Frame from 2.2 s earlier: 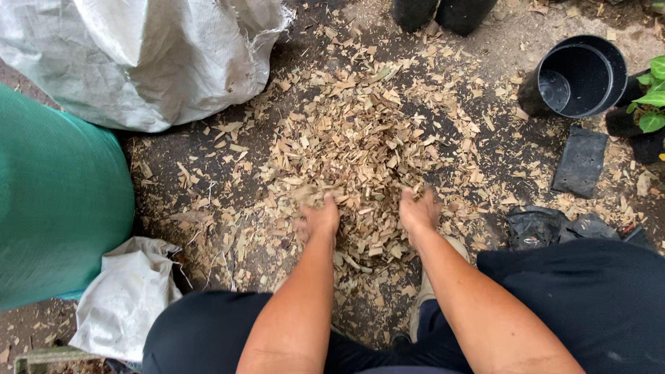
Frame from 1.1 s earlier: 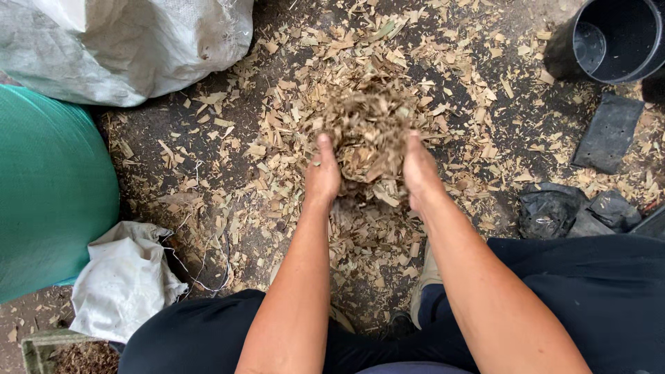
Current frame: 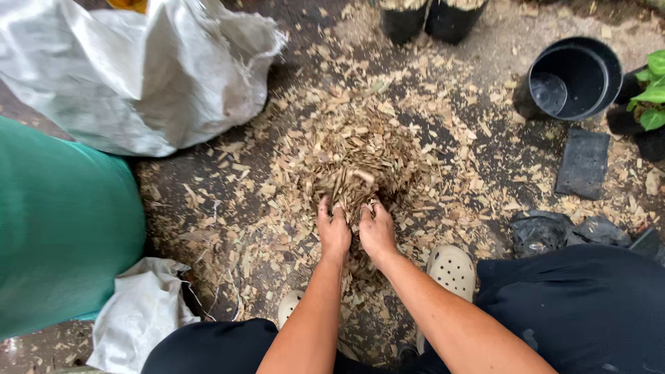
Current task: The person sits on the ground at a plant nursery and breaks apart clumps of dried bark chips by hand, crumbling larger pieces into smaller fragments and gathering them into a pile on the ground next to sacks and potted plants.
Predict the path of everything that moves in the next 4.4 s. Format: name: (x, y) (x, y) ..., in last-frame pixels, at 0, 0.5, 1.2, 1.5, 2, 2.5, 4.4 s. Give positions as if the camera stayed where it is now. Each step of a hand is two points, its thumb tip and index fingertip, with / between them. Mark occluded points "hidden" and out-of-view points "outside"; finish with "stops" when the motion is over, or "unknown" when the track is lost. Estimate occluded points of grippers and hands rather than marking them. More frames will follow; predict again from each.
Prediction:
pile of dried bark chips: (355, 166) (353, 167) (353, 185) (353, 181) (356, 175) (355, 184) (303, 169)
left hand: (336, 199)/(325, 191) (344, 180)/(346, 185) (343, 179)/(344, 192) (351, 178)/(352, 183) (357, 179)/(365, 173) (362, 182)/(355, 170) (342, 174)/(339, 179)
right hand: (366, 207)/(372, 202) (366, 186)/(357, 176) (354, 182)/(353, 164) (359, 169)/(368, 187) (380, 162)/(369, 182) (357, 171)/(367, 182) (288, 137)/(297, 131)

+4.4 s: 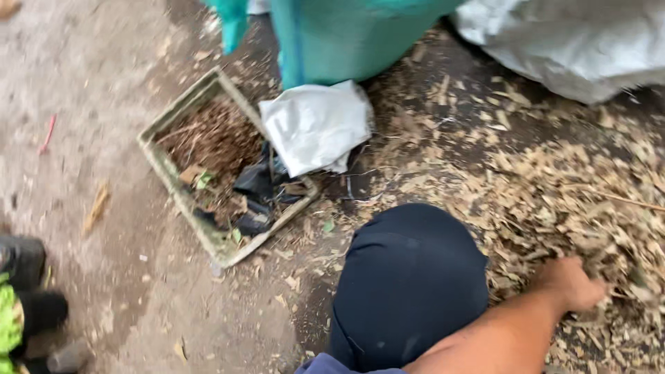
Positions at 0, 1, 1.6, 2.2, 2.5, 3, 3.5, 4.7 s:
pile of dried bark chips: (587, 229) (583, 229) (606, 267) (597, 270) (591, 268) (585, 270) (576, 265) (558, 265)
left hand: (625, 283)/(582, 265) (625, 256)/(588, 258) (622, 271)/(608, 270) (572, 233)/(554, 248) (579, 243)/(553, 257) (586, 237)/(546, 244) (561, 230)/(535, 233) (571, 156)/(567, 145)
right hand: (637, 200)/(646, 205) (632, 257)/(631, 282) (622, 274)/(589, 286) (589, 264)/(557, 276) (594, 271)/(565, 291) (594, 265)/(573, 276) (626, 279)/(608, 263) (603, 260)/(588, 257)

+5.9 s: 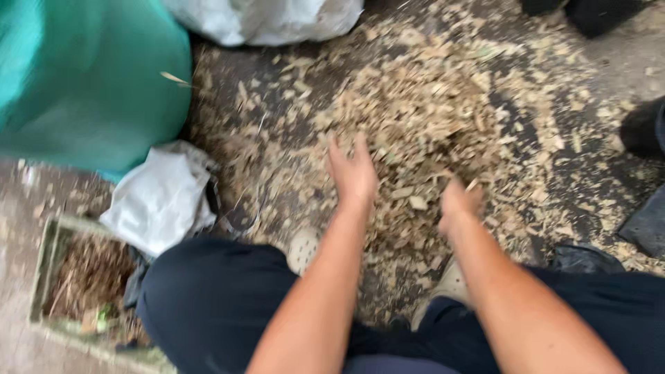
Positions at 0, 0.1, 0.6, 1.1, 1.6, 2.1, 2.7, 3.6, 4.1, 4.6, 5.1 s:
left hand: (356, 136)/(324, 136) (374, 186)/(336, 186) (389, 205)/(385, 212) (370, 151)/(376, 151) (382, 158)/(363, 154) (404, 159)/(402, 158) (387, 146)/(394, 154) (408, 159)/(408, 163) (403, 158)/(408, 162) (403, 172)/(405, 178) (399, 151)/(395, 155)
right hand: (454, 179)/(478, 189) (441, 198)/(464, 215) (399, 215)/(400, 216) (444, 160)/(440, 159) (450, 186)/(454, 195) (410, 186)/(411, 185) (412, 170)/(419, 155) (412, 151)/(420, 178) (430, 151)/(420, 151) (418, 149)/(413, 143) (411, 143)/(422, 144)

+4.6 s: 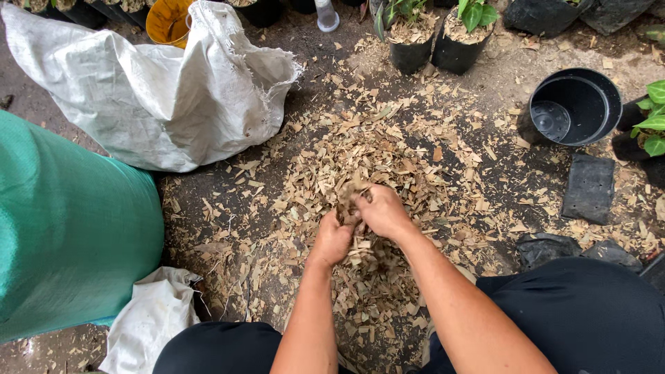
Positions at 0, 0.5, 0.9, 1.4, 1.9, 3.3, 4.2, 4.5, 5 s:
left hand: (355, 221)/(358, 225) (344, 205)/(346, 208) (349, 213)/(349, 209) (328, 200)/(344, 210) (336, 197)/(337, 204) (334, 198)/(341, 203) (337, 203)/(347, 211) (335, 219)/(321, 225) (359, 230)/(341, 228)
right hand: (356, 199)/(353, 194) (351, 195)/(363, 191) (355, 198)/(351, 207) (348, 203)/(349, 213) (351, 207)/(361, 197) (357, 202)/(361, 210) (364, 208)/(372, 212) (386, 202)/(394, 205) (387, 235)/(395, 234)

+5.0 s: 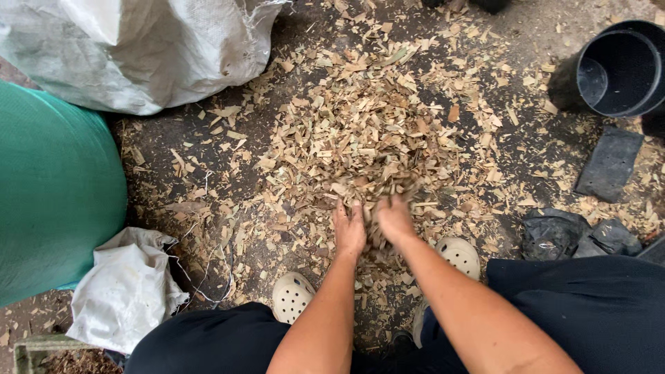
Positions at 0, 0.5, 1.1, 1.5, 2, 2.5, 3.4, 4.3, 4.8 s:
pile of dried bark chips: (366, 148) (358, 144) (356, 147) (357, 145) (356, 137) (357, 139) (357, 140) (356, 142) (357, 153)
small pale woody stick: hidden hidden hidden hidden hidden hidden hidden (362, 151) (190, 158)
left hand: (356, 193)/(334, 188) (341, 184)/(326, 169) (346, 169)/(356, 173) (369, 173)/(356, 153) (365, 165)/(367, 167) (346, 148)/(352, 146) (313, 145)/(332, 162) (341, 148)/(346, 138) (162, 184)/(164, 167)
right hand: (384, 198)/(391, 196) (360, 198)/(361, 192) (368, 166)/(370, 158) (368, 163)/(373, 175) (381, 149)/(373, 164) (362, 155)/(363, 163) (356, 168)/(356, 152) (377, 141)/(383, 151) (383, 132)/(382, 134)

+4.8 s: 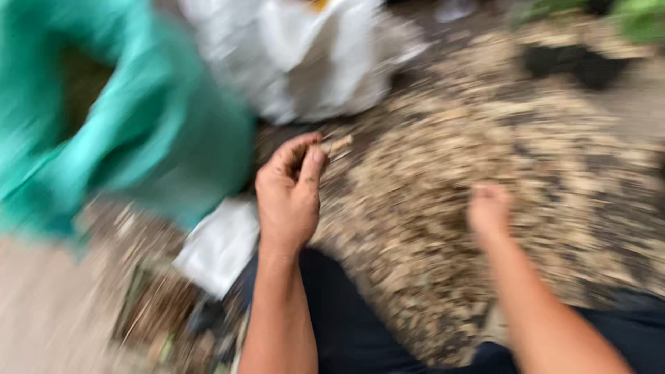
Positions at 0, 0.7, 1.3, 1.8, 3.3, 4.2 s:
left hand: (317, 156)/(319, 146) (152, 360)/(141, 355) (380, 190)/(380, 185) (408, 228)/(393, 213) (445, 224)/(444, 192) (453, 209)/(439, 190)
right hand: (477, 181)/(474, 184) (456, 193)/(460, 194) (469, 227)/(476, 225) (497, 229)/(515, 206) (457, 197)/(476, 193) (454, 192)/(452, 196)

